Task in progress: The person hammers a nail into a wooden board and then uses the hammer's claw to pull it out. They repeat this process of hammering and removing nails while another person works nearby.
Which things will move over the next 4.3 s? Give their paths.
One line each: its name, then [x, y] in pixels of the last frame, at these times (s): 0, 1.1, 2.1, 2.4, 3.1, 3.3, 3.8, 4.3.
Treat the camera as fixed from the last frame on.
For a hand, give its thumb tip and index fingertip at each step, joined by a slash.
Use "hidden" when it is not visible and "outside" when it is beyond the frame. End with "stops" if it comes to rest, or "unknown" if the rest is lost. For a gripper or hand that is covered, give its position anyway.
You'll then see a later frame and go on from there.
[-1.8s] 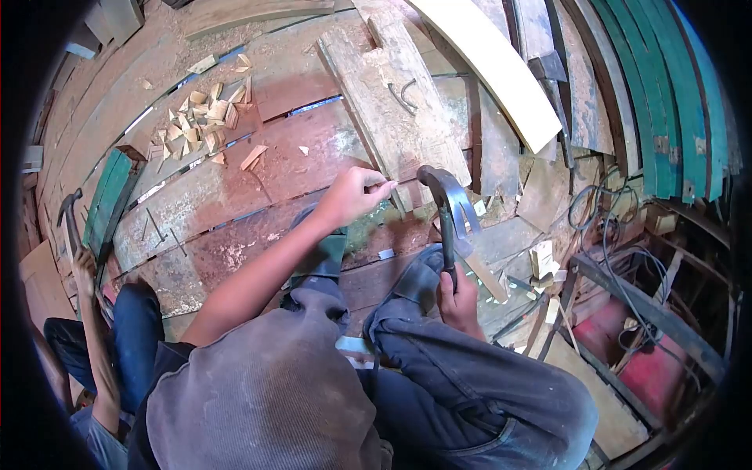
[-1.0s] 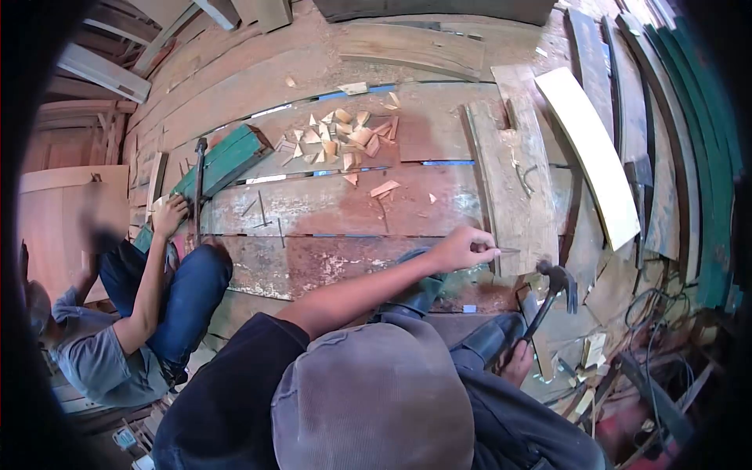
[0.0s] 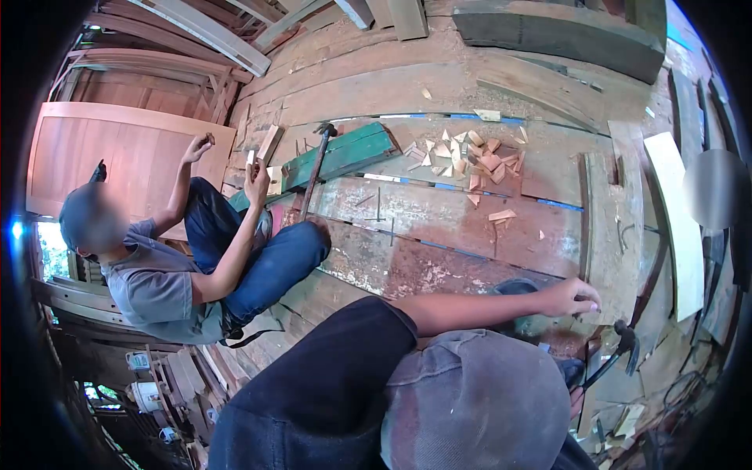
claw hammer with dark handle: [613, 356] [608, 360] [607, 360] [607, 359] [607, 360] [607, 360] [591, 352] [589, 346]
long metal nail: hidden [608, 282] [591, 301] [591, 303] [590, 305] stops
left hand: [593, 308]/[597, 309] [594, 283]/[605, 268] [585, 296]/[581, 292] [580, 305]/[570, 304] [581, 306]/[567, 308] [583, 305]/[569, 307] [581, 307]/[571, 305] [582, 308]/[576, 307]

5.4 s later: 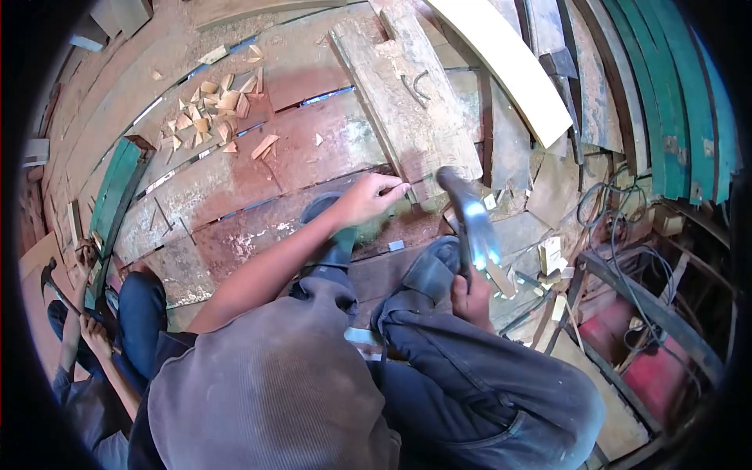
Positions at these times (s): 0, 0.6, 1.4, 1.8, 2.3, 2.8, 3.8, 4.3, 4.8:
claw hammer with dark handle: [464, 226] [447, 223] [462, 215] [467, 210] [497, 216] [496, 218] [485, 216] [477, 226] [492, 226]
long metal nail: [416, 183] [415, 183] [422, 179] [422, 178] [423, 179] [438, 187] [436, 178] stops
left hand: [407, 190]/[399, 193] [408, 191]/[400, 195] [411, 187]/[398, 193] [410, 189]/[400, 195] [412, 190]/[401, 194] [420, 199]/[408, 198] [420, 186]/[400, 188] [423, 184]/[403, 180] [454, 171]/[467, 162]
right hand: [452, 276]/[458, 265] [448, 275]/[452, 271] [453, 268]/[454, 268] [460, 262]/[458, 269] [485, 263]/[472, 275] [481, 262]/[471, 277] [482, 264]/[472, 282] [473, 272]/[461, 289] [486, 270]/[471, 285]

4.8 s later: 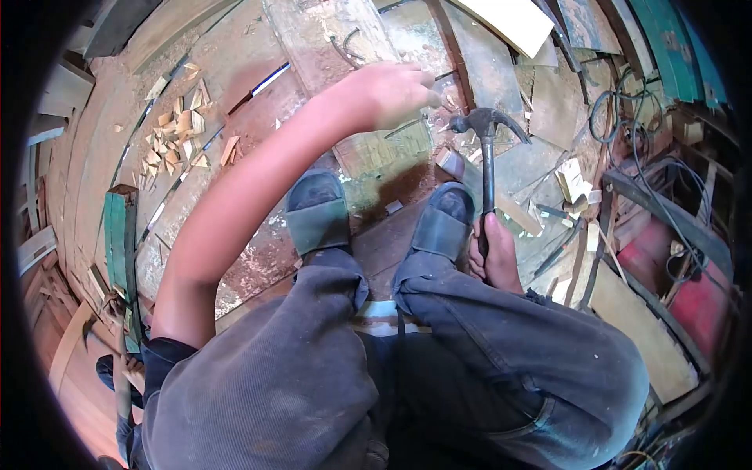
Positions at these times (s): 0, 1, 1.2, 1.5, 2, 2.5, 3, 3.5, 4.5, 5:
claw hammer with dark handle: [488, 162] [478, 166] [471, 164] [478, 165] [470, 164] [461, 164] [456, 162] [468, 169] [507, 172] [502, 170]
left hand: [421, 110]/[434, 96] [375, 156]/[398, 133] [376, 151]/[398, 133] [385, 142]/[399, 131] [391, 138]/[398, 127] [396, 141]/[397, 130] [393, 138]/[391, 111] [391, 139]/[390, 114] [391, 137]/[390, 118] [397, 106]/[416, 95]
right hand: [492, 214]/[479, 235] [478, 223]/[471, 239] [474, 223]/[465, 236] [478, 224]/[469, 240] [474, 225]/[464, 238] [464, 224]/[462, 234] [459, 222]/[459, 225] [465, 232]/[464, 235] [480, 236]/[471, 237] [491, 226]/[478, 239]

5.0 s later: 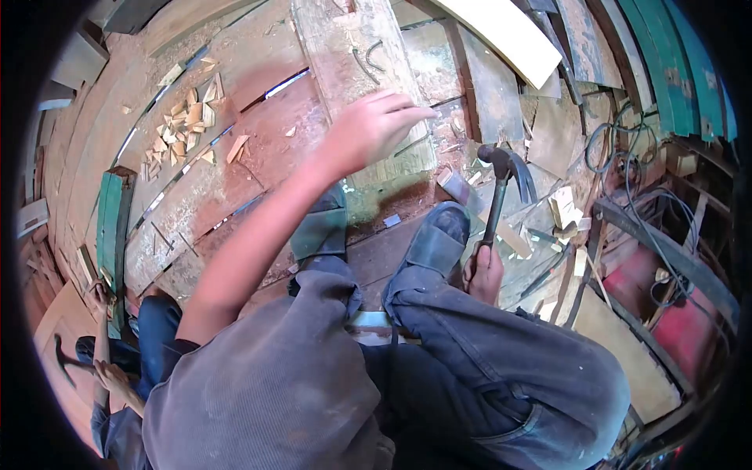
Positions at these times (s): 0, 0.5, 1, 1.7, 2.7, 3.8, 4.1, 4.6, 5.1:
claw hammer with dark handle: [499, 194] [493, 195] [483, 191] [430, 189] [402, 170] [399, 161] [409, 160] [384, 170] [396, 171]
long metal nail: [411, 145] [409, 143] [362, 142] [356, 143] [347, 144] [345, 138] stops
left hand: [410, 126]/[429, 116] [389, 133]/[399, 123] [338, 161]/[336, 147] [336, 159]/[332, 149] [336, 155]/[336, 148] [329, 150]/[328, 137] stops
right hand: [486, 245]/[472, 258] [482, 245]/[470, 258] [472, 245]/[461, 257] [436, 248]/[439, 256] [415, 229]/[417, 237] [415, 219]/[420, 223] [422, 221]/[423, 234] [403, 225]/[409, 224] [407, 233]/[413, 226]

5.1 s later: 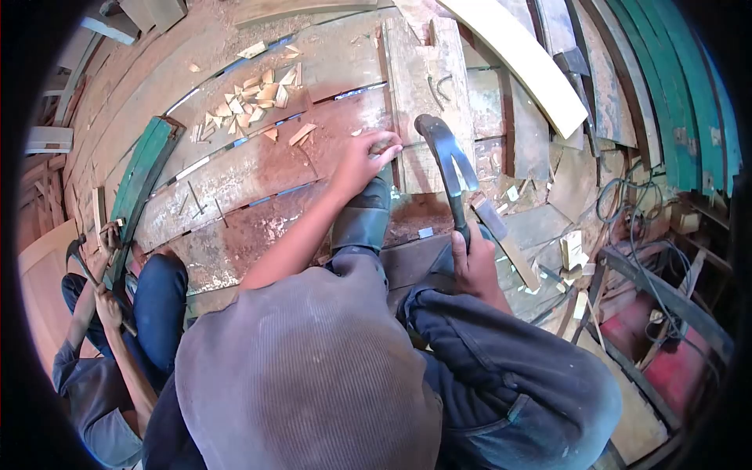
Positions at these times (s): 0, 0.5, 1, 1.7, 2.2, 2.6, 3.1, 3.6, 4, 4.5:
claw hammer with dark handle: [451, 180] [437, 179] [438, 180] [439, 180] [455, 181] [464, 185] [444, 193] [457, 187] [444, 187] [435, 183]

